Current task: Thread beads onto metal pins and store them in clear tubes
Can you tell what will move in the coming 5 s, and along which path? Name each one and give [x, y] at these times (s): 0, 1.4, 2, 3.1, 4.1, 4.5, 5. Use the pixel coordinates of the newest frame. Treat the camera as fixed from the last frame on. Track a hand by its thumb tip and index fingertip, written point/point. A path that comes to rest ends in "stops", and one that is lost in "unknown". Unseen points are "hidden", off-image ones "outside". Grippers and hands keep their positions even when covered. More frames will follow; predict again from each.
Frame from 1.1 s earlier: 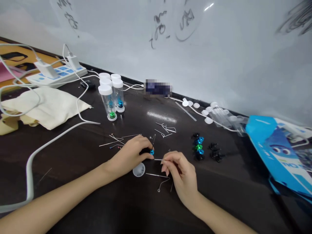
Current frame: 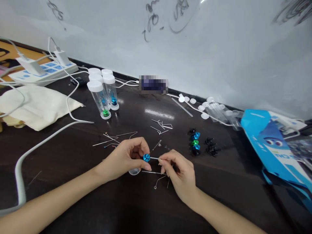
blue metal bead with bent wire pin: [146, 157] [143, 151] stops
small silver hex key: [155, 159] [152, 166] [151, 163] [141, 181] [141, 181] [141, 181] [143, 179]
round white cap holding tiny screws: [135, 170] [135, 170] [135, 170] [134, 181] stops
left hand: [153, 169]/[149, 157] [145, 155]/[146, 151] [131, 144]/[133, 147] [132, 185]/[141, 177] [133, 186]/[145, 174] [133, 185]/[145, 174] [136, 185]/[141, 173]
right hand: [163, 159]/[160, 163] [160, 166]/[157, 168] [159, 165]/[156, 165] [151, 181]/[144, 182] [150, 181]/[145, 182] [150, 181]/[145, 183] [149, 178]/[146, 181]

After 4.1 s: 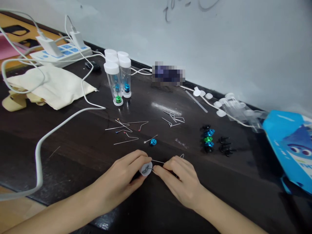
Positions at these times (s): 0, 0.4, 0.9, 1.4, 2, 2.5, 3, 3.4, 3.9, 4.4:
blue metal bead with bent wire pin: [153, 142] [153, 142] [153, 142] [153, 142] [153, 142] [157, 145] [157, 149] stops
small silver hex key: [152, 170] [152, 170] [154, 168] [169, 153] [173, 149] [168, 150] [166, 153] [165, 153] stops
left hand: [143, 172]/[157, 164] [143, 171]/[156, 163] [146, 172]/[152, 162] [146, 178]/[151, 154] [156, 145]/[160, 142] [160, 151]/[164, 149] [162, 157]/[163, 150] [163, 159]/[163, 151] [162, 153]/[164, 151] [163, 155]/[164, 158]
right hand: [161, 170]/[155, 171] [161, 170]/[155, 171] [160, 168]/[156, 170] [173, 153]/[173, 158] [179, 152]/[177, 155] [175, 156]/[173, 156] [173, 158]/[171, 159] [172, 159]/[169, 159] stops

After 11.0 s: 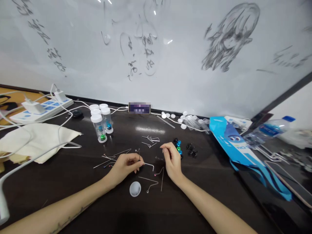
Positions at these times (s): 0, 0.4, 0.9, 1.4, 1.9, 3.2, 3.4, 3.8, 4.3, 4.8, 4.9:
blue metal bead with bent wire pin: [139, 162] [138, 163] [137, 164] [137, 167] [137, 168] [138, 169] [138, 170] [138, 171] [137, 172] [134, 163] [135, 163]
small silver hex key: [150, 165] [149, 166] [147, 166] [144, 167] [143, 167] [143, 167] [144, 170] [144, 171] [144, 173] [143, 164] [143, 165]
left hand: [144, 162]/[144, 167] [144, 164]/[143, 168] [141, 163]/[142, 167] [141, 167]/[142, 171] [141, 169]/[143, 173] [143, 171]/[144, 173] [143, 174]/[144, 172] [144, 176]/[144, 172] [142, 172]/[145, 174] [141, 163]/[140, 166] [141, 164]/[141, 167]
right hand: [166, 148]/[161, 149] [159, 160]/[153, 159] [149, 175]/[147, 161] [151, 174]/[145, 165] [152, 170]/[145, 168] [156, 170]/[147, 168] [155, 174]/[146, 170] [154, 174]/[147, 171] [152, 177]/[145, 172] [154, 173]/[147, 162] [154, 174]/[147, 163]

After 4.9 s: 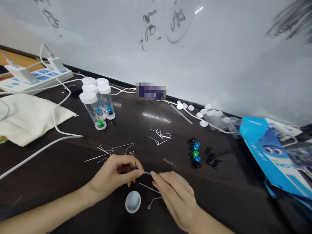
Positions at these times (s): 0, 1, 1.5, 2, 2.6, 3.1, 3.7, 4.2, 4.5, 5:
blue metal bead with bent wire pin: [136, 169] [137, 172] [138, 175] [137, 172] [137, 175] [137, 175] [138, 176] [138, 175] [137, 175] [137, 177]
small silver hex key: [148, 173] [148, 177] [148, 178] [148, 175] [149, 179] [148, 178] [151, 181] [148, 179] [150, 179] [152, 183]
left hand: [144, 173]/[143, 176] [146, 175]/[144, 179] [146, 179]/[145, 180] [146, 177]/[144, 179] [146, 180]/[144, 181] [146, 178]/[145, 180] [146, 180]/[146, 183] [146, 179]/[146, 181] [145, 178]/[146, 180] [145, 180]/[146, 183]

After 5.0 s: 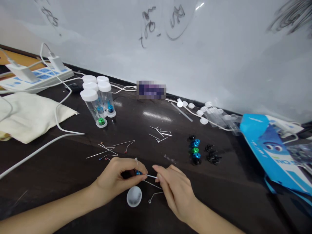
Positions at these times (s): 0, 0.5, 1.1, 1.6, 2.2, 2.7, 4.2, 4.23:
blue metal bead with bent wire pin: [138, 173] [139, 170] [138, 168] [139, 169] [137, 159] [138, 155] [142, 167] [142, 167]
small silver hex key: [152, 177] [149, 173] [148, 171] [148, 171] [145, 175] [145, 175] [145, 182] [145, 182]
left hand: [146, 175]/[147, 178] [147, 174]/[146, 176] [147, 172]/[146, 174] [148, 175]/[147, 173] [144, 164]/[145, 158] [139, 154]/[146, 149] [147, 172]/[145, 168] [147, 173]/[145, 169]
right hand: [163, 179]/[154, 168] [161, 178]/[153, 173] [157, 182]/[151, 171] [159, 180]/[152, 170] [166, 170]/[158, 165] [169, 158]/[163, 161] [159, 186]/[151, 184] [159, 186]/[150, 184]

